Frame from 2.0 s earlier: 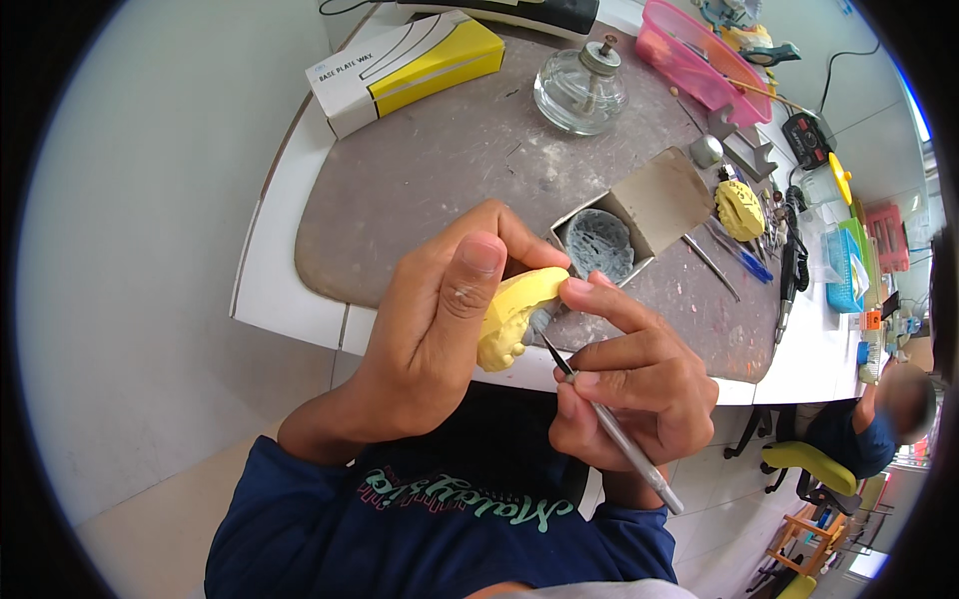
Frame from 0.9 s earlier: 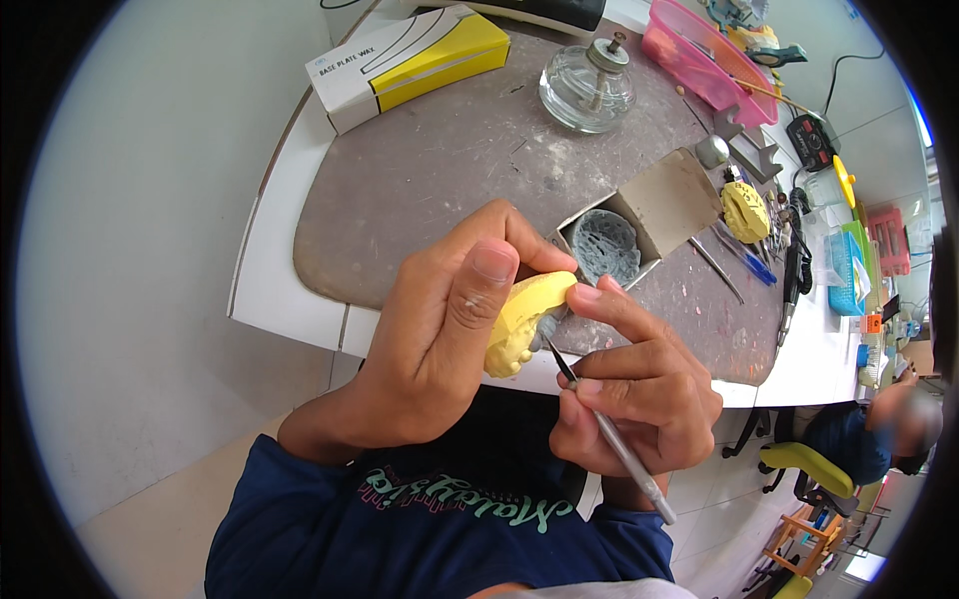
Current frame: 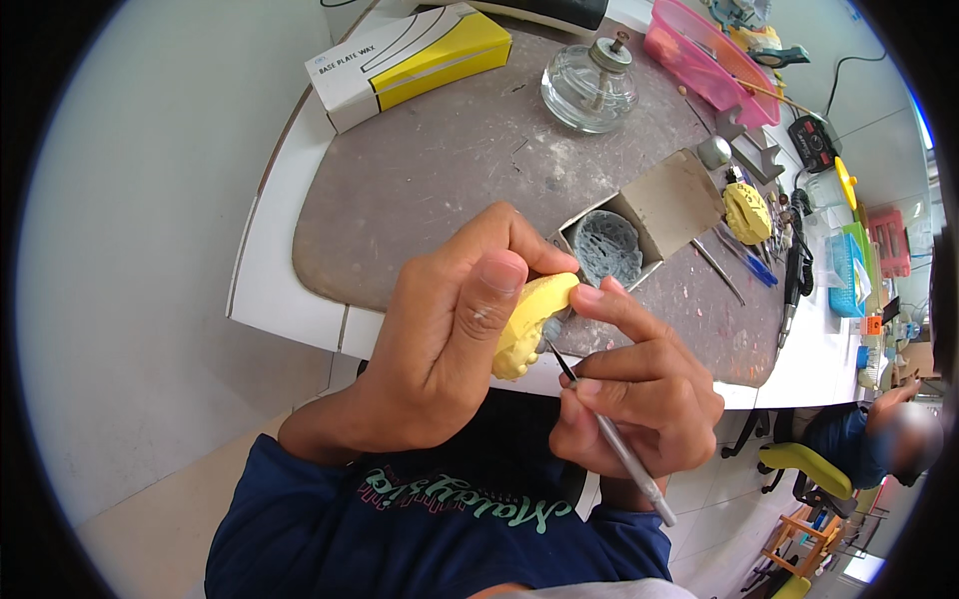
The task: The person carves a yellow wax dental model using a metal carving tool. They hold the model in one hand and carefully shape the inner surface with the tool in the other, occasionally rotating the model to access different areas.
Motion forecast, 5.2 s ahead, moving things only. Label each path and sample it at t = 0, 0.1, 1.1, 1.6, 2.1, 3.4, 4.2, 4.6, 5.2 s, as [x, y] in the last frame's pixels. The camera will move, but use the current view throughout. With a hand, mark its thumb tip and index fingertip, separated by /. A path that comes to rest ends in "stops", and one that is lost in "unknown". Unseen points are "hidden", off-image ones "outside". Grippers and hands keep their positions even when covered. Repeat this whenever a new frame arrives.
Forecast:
yellow dental model with gray wax teeth: [527, 320] [528, 321] [520, 300] [514, 272] [477, 239] [599, 203] [605, 167] [601, 172] [608, 205]
metal carving knife: [611, 434] [618, 431] [653, 395] [645, 345] [732, 327] [768, 358] [760, 318] [752, 336] [768, 324]
clear and blue toothbrush: [739, 250] [739, 250] [739, 250] [739, 250] [739, 250] [765, 259] [671, 253] [666, 274] [740, 205]
left hand: [503, 250]/[550, 279] [501, 245]/[552, 278] [551, 300]/[577, 251] [550, 259]/[554, 229] [529, 227]/[522, 163] [594, 291]/[631, 118] [610, 291]/[616, 112] [604, 275]/[611, 100] [599, 302]/[643, 136]
right hand: [551, 378]/[588, 379] [555, 377]/[589, 380] [631, 358]/[646, 341] [632, 317]/[651, 302] [739, 286]/[740, 290] [753, 312]/[756, 282] [695, 289]/[697, 238] [691, 302]/[692, 258] [746, 268]/[759, 250]

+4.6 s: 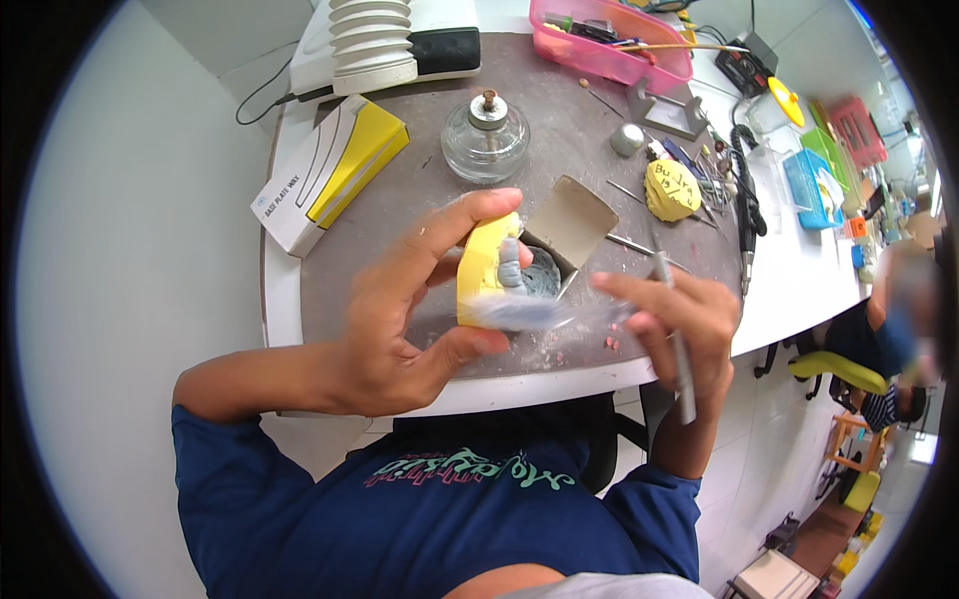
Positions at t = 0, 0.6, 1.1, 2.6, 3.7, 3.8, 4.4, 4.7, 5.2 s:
yellow dental model with gray wax teeth: [489, 270] [507, 282] [472, 258] [507, 235] [506, 218] [508, 218] [508, 235] stops
metal carving knife: [676, 329] [714, 293] [681, 353] [647, 154] [642, 275] [642, 275] [634, 283] stops
clear and blue toothbrush: [572, 313] [659, 195] [621, 220] [621, 220] hidden hidden hidden hidden hidden
small open cardboard box with a tin of gray wax: [550, 252] [550, 252] [550, 252] [567, 188] [573, 171] stops
left hand: [506, 349]/[488, 189] [523, 351]/[520, 216] [489, 311]/[486, 186] [521, 257]/[528, 189] [529, 268]/[524, 167] [528, 269]/[525, 169] [541, 281]/[530, 180] [540, 283]/[532, 186] [541, 286]/[530, 192]
right hand: [613, 314]/[606, 278] [682, 247]/[692, 225] [669, 307]/[699, 298] [619, 155]/[626, 139] [579, 252]/[589, 230] [579, 253]/[589, 231] [569, 262]/[592, 249] [568, 270]/[590, 251] [563, 269]/[584, 250]

